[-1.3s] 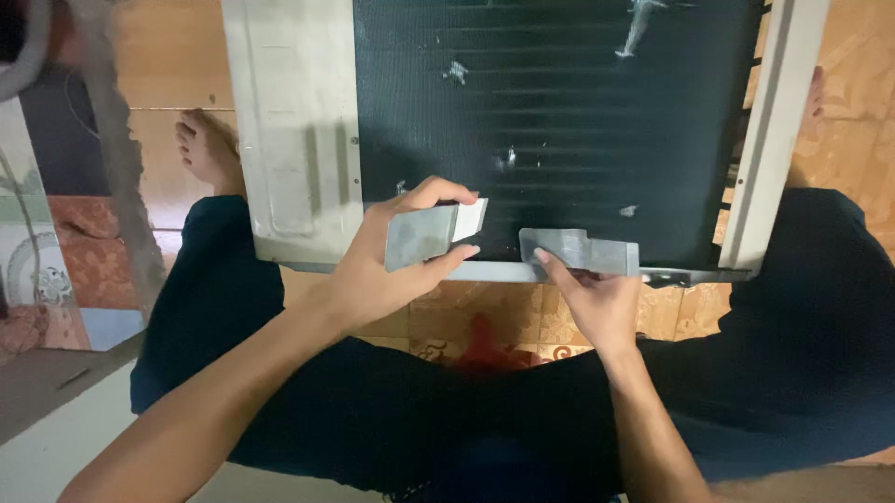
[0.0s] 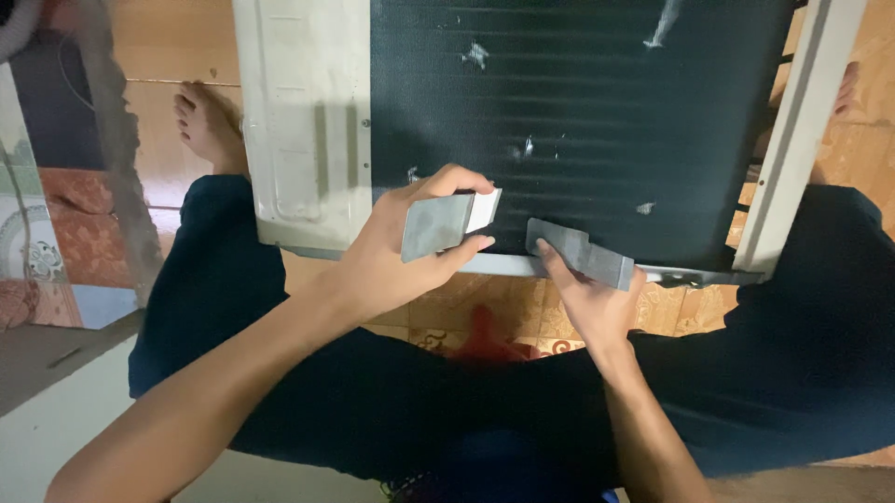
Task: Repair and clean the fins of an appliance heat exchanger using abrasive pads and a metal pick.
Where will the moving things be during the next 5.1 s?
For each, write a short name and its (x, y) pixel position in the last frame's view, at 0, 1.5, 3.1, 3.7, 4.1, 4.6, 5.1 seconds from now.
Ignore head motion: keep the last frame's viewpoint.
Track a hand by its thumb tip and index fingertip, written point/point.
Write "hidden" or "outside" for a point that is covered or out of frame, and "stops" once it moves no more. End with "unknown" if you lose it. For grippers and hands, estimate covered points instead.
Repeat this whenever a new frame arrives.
bent metal plate with white label: (449, 224) (606, 165) (681, 132) (589, 194) (546, 258) (595, 244) (482, 197)
long notched gray metal plate: (579, 254) (709, 235) (792, 209) (723, 212) (666, 244) (764, 244) (757, 223)
left hand: (485, 240)/(497, 188) (523, 241)/(518, 231) (302, 296)/(378, 389) (485, 315)/(472, 252) (601, 303)/(613, 232) (586, 307)/(584, 252) (516, 198)/(527, 185)
right hand: (546, 250)/(563, 241) (690, 224)/(677, 234) (781, 212)/(762, 214) (692, 224)/(704, 189) (637, 254)/(648, 229) (725, 231)/(742, 225) (720, 204)/(717, 233)

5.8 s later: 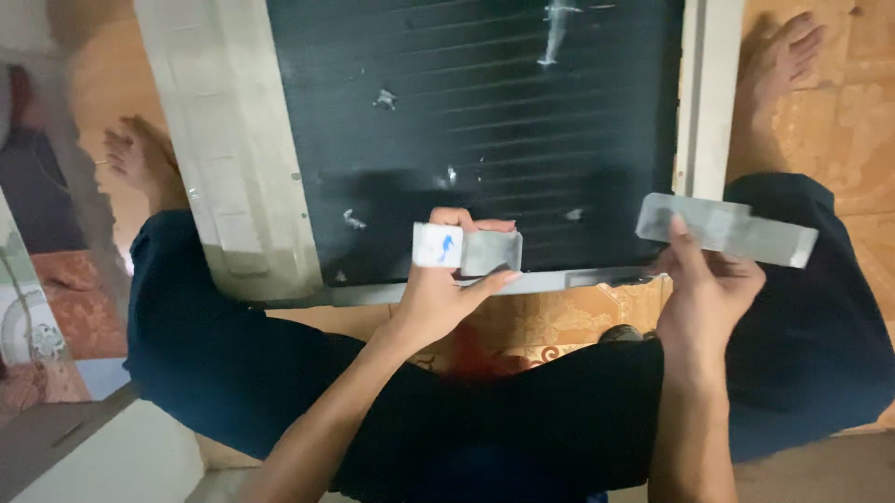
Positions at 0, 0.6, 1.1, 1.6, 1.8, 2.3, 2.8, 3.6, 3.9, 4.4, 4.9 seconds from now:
bent metal plate with white label: (467, 249) (539, 231) (548, 228) (560, 230) (559, 231) (558, 231) (556, 238) (563, 241) (561, 238) (580, 248) (526, 219)
long notched gray metal plate: (726, 231) (682, 244) (670, 244) (668, 244) (661, 246) (632, 236) (612, 243) (612, 242) (613, 237) (645, 246) (670, 256)
left hand: (511, 282)/(471, 237) (580, 250)/(550, 216) (584, 245)/(561, 209) (584, 245)/(577, 206) (581, 246)/(578, 206) (582, 245)/(580, 202) (566, 249)/(580, 205) (565, 248)/(574, 212) (567, 248)/(576, 212) (586, 253)/(593, 213) (561, 244)/(551, 192)
right hand: (681, 226)/(684, 230) (643, 240)/(638, 242) (631, 241)/(624, 248) (629, 240)/(625, 243) (625, 239)/(624, 240) (601, 220)/(598, 261) (583, 227)/(587, 245) (581, 225)/(586, 259) (585, 225)/(585, 260) (601, 232)/(599, 246) (626, 236)/(637, 225)

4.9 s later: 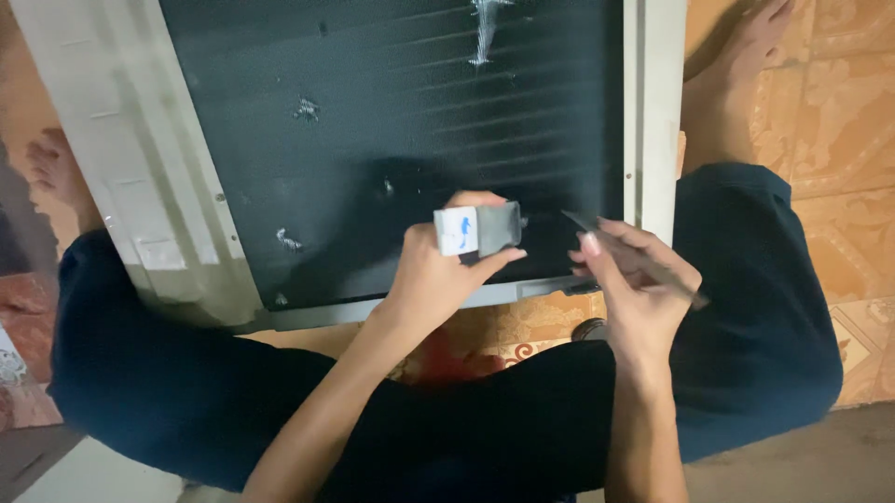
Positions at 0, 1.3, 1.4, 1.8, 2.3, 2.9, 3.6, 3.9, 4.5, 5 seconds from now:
bent metal plate with white label: (477, 229) (500, 232) (499, 232) (500, 233) (499, 230) (510, 230) (505, 248) (507, 244) stops
long notched gray metal plate: (635, 258) (629, 237) (625, 237) (624, 239) (623, 238) (617, 242) (604, 235) (602, 236) (583, 236) (576, 238)
left hand: (516, 253)/(501, 199) (526, 241)/(519, 196) (527, 240)/(520, 197) (526, 239)/(519, 197) (526, 237)/(520, 195) (533, 250)/(526, 201) (526, 259)/(518, 216) (526, 253)/(521, 212) (521, 248)/(522, 206) (518, 245)/(518, 203)
right hand: (588, 239)/(601, 226) (575, 228)/(575, 269) (574, 231)/(575, 273) (573, 226)/(570, 265) (570, 225)/(571, 273) (564, 225)/(563, 246) (564, 226)/(567, 250) (561, 219)/(566, 284) (545, 222)/(566, 290) (537, 223)/(550, 267)

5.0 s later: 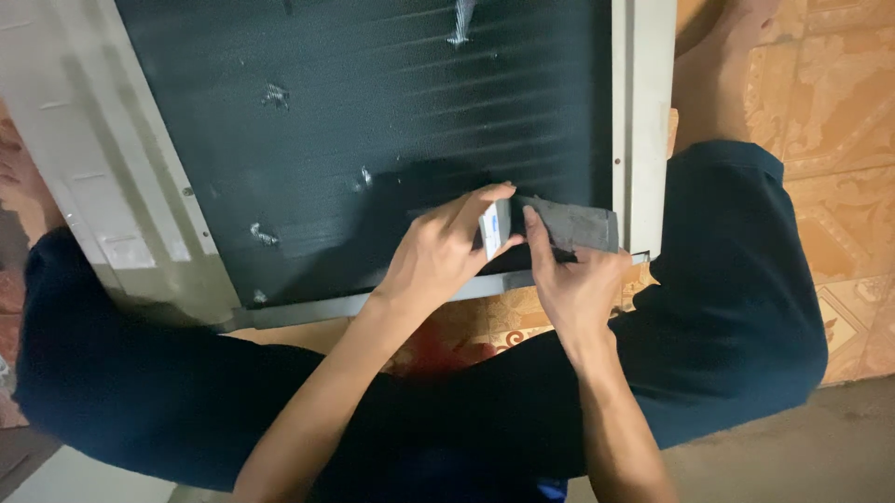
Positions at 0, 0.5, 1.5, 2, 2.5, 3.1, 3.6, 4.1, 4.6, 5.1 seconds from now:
bent metal plate with white label: (495, 226) (503, 230) (491, 228) (494, 228) (498, 219) (510, 233) (502, 238) (521, 242) (400, 216) (350, 342)
long notched gray metal plate: (571, 225) (569, 226) (570, 227) (571, 227) (571, 224) (570, 224) (582, 219) (601, 221) (673, 213) (677, 195)
left hand: (509, 233)/(509, 189) (511, 236)/(515, 191) (505, 219)/(510, 180) (506, 219)/(513, 179) (507, 224)/(514, 176) (520, 239)/(518, 189) (517, 239)/(520, 201) (534, 242)/(534, 200) (449, 228)/(424, 172) (357, 288)/(354, 268)
right hand: (530, 210)/(543, 256) (533, 203)/(537, 263) (536, 203)/(549, 278) (535, 203)/(551, 277) (531, 202)/(543, 275) (539, 200)/(541, 260) (545, 200)/(550, 264) (555, 202)/(553, 227) (646, 190)/(628, 196) (670, 182)/(641, 202)

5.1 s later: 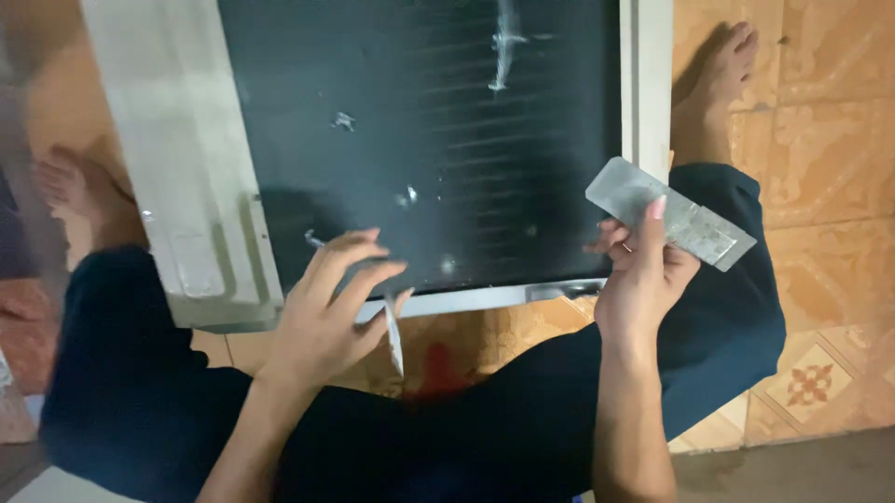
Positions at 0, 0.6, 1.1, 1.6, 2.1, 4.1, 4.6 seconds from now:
bent metal plate with white label: (393, 333) (345, 263) (382, 248) (382, 235) (380, 239) (377, 241) (383, 227)
long notched gray metal plate: (670, 214) (595, 215) (546, 210) (512, 209) (503, 197) (403, 243) (403, 243)
left hand: (398, 287)/(404, 264) (404, 266)/(390, 234) (392, 244)/(411, 215) (393, 239)/(387, 192) (388, 251)/(374, 190) (405, 281)/(386, 231) (440, 291)/(430, 244)
right hand: (664, 202)/(640, 221) (571, 195)/(567, 206) (527, 203)/(517, 185) (486, 221)/(525, 174) (470, 228)/(522, 166) outside (592, 333)/(596, 328)

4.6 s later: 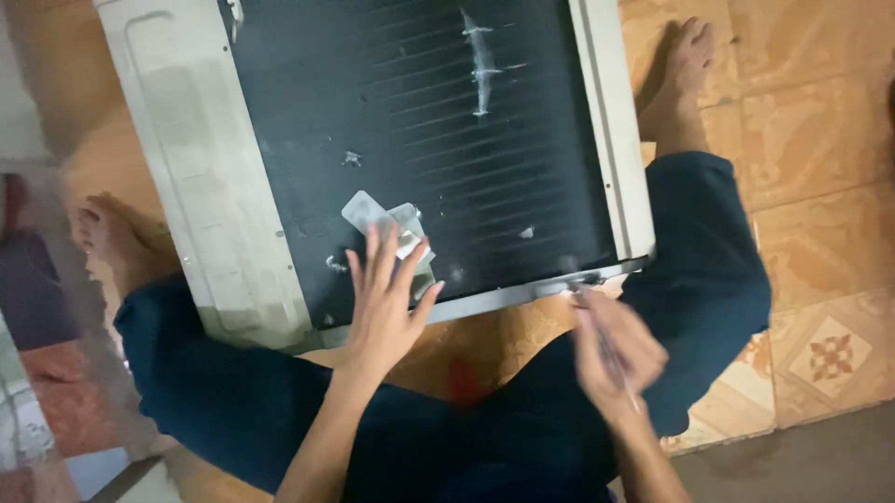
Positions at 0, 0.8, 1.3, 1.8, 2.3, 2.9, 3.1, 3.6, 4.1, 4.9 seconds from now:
thin tweezer-like metal pick: (607, 349) (538, 312) (505, 286) (562, 275) (556, 284) (556, 285) (552, 283) (547, 285) stops
left hand: (442, 284)/(428, 243) (481, 310)/(480, 271) (481, 326)/(466, 327) (476, 319)/(478, 307) (472, 313)/(477, 302) stops
right hand: (585, 304)/(587, 298) (520, 297)/(513, 310) (487, 296)/(501, 271) (549, 261)/(560, 251) (544, 267)/(548, 261) (544, 266)/(545, 259) (539, 266)/(540, 261) (538, 266)/(538, 264) (535, 263)/(535, 266) (535, 271)/(535, 267)

